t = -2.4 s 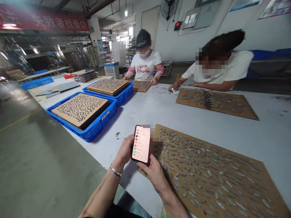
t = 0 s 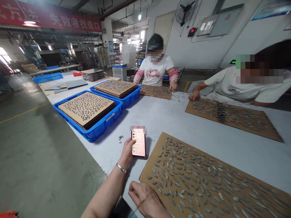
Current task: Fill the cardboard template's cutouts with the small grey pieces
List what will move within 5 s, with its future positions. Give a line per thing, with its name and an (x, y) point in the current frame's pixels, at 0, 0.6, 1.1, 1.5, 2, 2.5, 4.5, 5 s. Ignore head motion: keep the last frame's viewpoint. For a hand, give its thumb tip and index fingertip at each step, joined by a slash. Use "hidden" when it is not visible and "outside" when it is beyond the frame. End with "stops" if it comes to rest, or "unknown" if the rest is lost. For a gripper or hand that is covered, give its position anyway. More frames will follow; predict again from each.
smartphone in a dark red case: (139, 142) (137, 140) (138, 141) (141, 141) (148, 145) (150, 147) (135, 153) (136, 154)
left hand: (138, 140)/(137, 140) (137, 144)/(136, 139) (132, 134)/(135, 137) (132, 134)/(138, 138) (137, 138)/(145, 142) (138, 140)/(148, 143) (137, 138)/(132, 135) (139, 138)/(133, 136)

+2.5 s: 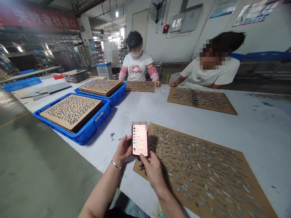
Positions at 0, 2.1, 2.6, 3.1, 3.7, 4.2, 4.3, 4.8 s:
smartphone in a dark red case: (140, 140) (127, 148) (128, 149) (128, 148) (134, 142) (138, 138) (135, 140) (132, 142)
left hand: (128, 135)/(138, 137) (127, 133)/(122, 132) (128, 133)/(123, 133) (122, 133)/(123, 136) (126, 135)/(142, 142) (127, 133)/(145, 137) (125, 135)/(143, 137) (119, 134)/(138, 136)

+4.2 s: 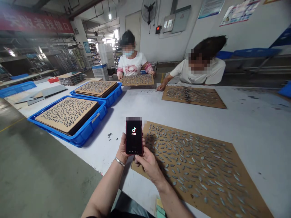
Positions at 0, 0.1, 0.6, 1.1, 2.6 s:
smartphone in a dark red case: (134, 137) (132, 139) (128, 141) stops
left hand: (123, 132)/(141, 135) (121, 134)/(139, 136) (116, 134)/(135, 135) stops
right hand: (133, 154)/(134, 150) (132, 154)/(133, 150) (131, 157)/(129, 154) (130, 159)/(128, 154) (131, 158)/(129, 152)

